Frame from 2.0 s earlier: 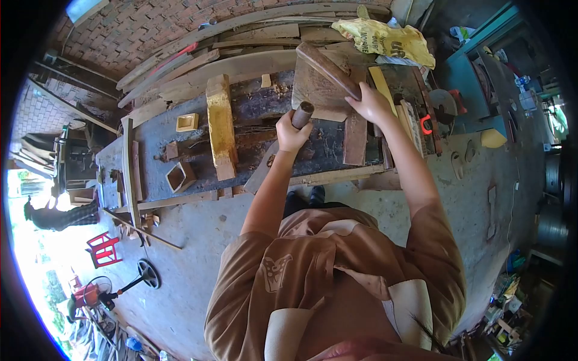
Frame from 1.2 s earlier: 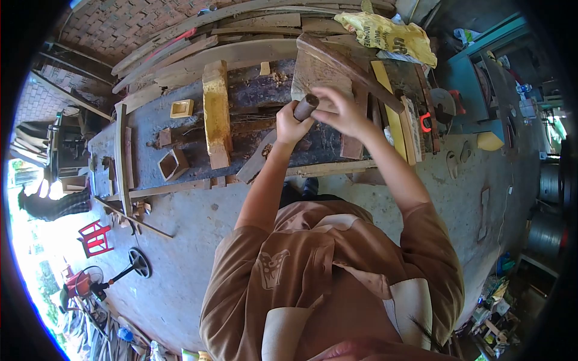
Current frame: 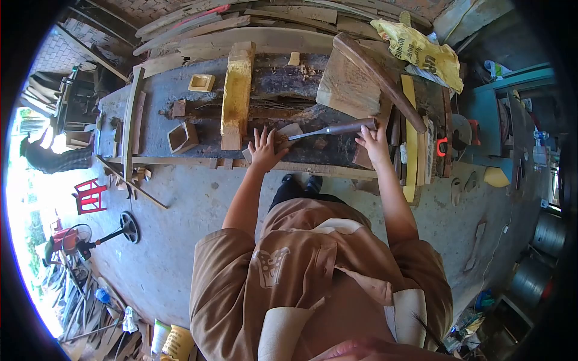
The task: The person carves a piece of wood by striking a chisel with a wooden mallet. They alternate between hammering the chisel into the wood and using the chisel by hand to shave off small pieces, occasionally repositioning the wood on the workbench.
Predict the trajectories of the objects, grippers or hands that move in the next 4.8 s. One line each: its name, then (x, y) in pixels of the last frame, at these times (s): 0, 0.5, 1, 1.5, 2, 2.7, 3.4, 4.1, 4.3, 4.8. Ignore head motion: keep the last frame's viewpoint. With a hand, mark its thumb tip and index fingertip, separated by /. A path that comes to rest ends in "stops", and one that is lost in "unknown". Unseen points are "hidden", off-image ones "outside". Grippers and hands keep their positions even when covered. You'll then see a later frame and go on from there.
long wooden club mallet: (382, 79) (382, 79) (382, 79) (382, 79) (382, 79) (376, 75) (363, 80) (355, 108) (342, 121) (357, 112)
wooden-handled chisel: (332, 130) (332, 134) (317, 133) (302, 126) (291, 122) (292, 118) (309, 119) stops
left hand: (287, 151)/(272, 130) (287, 154)/(274, 130) (290, 155)/(279, 130) (290, 156)/(279, 130) (301, 142)/(289, 111) (308, 118)/(300, 113) (323, 120)/(317, 114) (324, 125)/(321, 114) (325, 123)/(319, 115) (321, 126)/(317, 114)
right hand: (363, 127)/(368, 119) (362, 132)/(369, 125) (332, 132)/(346, 112) (308, 128)/(317, 102) (289, 132)/(296, 102) (384, 84)/(402, 72) (377, 119)/(390, 115) (364, 171)/(375, 153) (367, 171)/(376, 154) (369, 173)/(377, 156)

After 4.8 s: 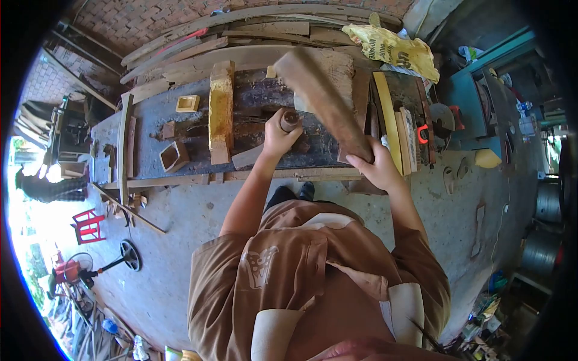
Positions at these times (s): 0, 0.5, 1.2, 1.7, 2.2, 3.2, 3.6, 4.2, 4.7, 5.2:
long wooden club mallet: (330, 108) (334, 91) (315, 108) (338, 88) (333, 99) (339, 87) stops
wooden-handled chisel: (288, 122) (282, 119) (286, 117) (290, 117) (290, 117) (290, 115) (284, 129) (313, 141) (307, 141) (292, 145)
left hand: (299, 127)/(294, 116) (294, 123)/(286, 114) (296, 121)/(289, 112) (300, 123)/(292, 112) (301, 124)/(294, 112) (303, 123)/(296, 108) (273, 168)/(257, 140) (274, 162)/(257, 139) unknown
right hand: (347, 160)/(354, 145) (344, 151)/(348, 133) (335, 151)/(342, 132) (346, 142)/(352, 126) (349, 144)/(356, 130) (282, 109)/(281, 90) (287, 114)/(286, 110) (339, 127)/(342, 124) (329, 134)/(335, 130) (307, 144)/(311, 133)

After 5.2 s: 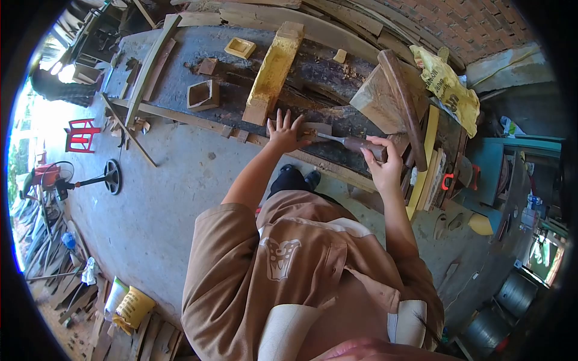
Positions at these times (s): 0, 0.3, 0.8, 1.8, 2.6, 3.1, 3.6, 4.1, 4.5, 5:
long wooden club mallet: (406, 106) (406, 106) (406, 106) (402, 95) (376, 130) (387, 117) (403, 113) (416, 91) (409, 88) (412, 95)
wooden-handled chisel: (349, 143) (343, 136) (333, 132) (351, 116) (347, 113) (345, 112) (351, 113) (352, 113) (352, 112) (358, 113)
right hand: (363, 149)/(373, 141) (357, 138)/(366, 129) (330, 131)/(342, 120) (403, 105)/(427, 96) (391, 174)/(405, 158) (394, 167)/(407, 153) (400, 165)/(415, 150) (416, 128)/(431, 121) (413, 106)/(426, 107) (378, 108)/(386, 80)

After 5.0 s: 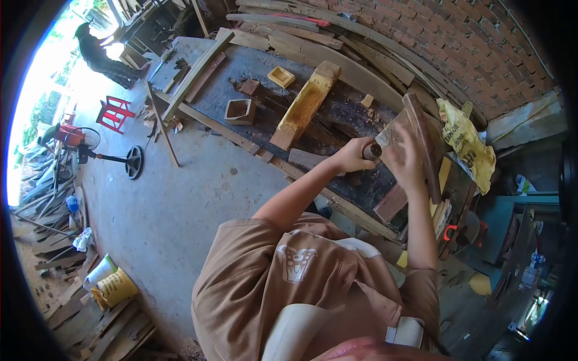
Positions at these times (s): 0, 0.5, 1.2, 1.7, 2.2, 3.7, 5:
wooden-handled chisel: (370, 152) (354, 161) (365, 179) (363, 190) (361, 182) (356, 141) (312, 92)
small flat brown wood piece: (311, 160) (321, 165) (321, 165) (321, 165) (322, 164) (313, 157) (260, 124)
left hand: (375, 164)/(376, 150) (324, 181)/(322, 147) unknown
right hand: (386, 146)/(397, 124) (367, 152)/(367, 141) (389, 188)/(392, 180) (393, 198)/(391, 200) (384, 192)/(388, 188) (389, 145)/(390, 138) (328, 90)/(331, 85)

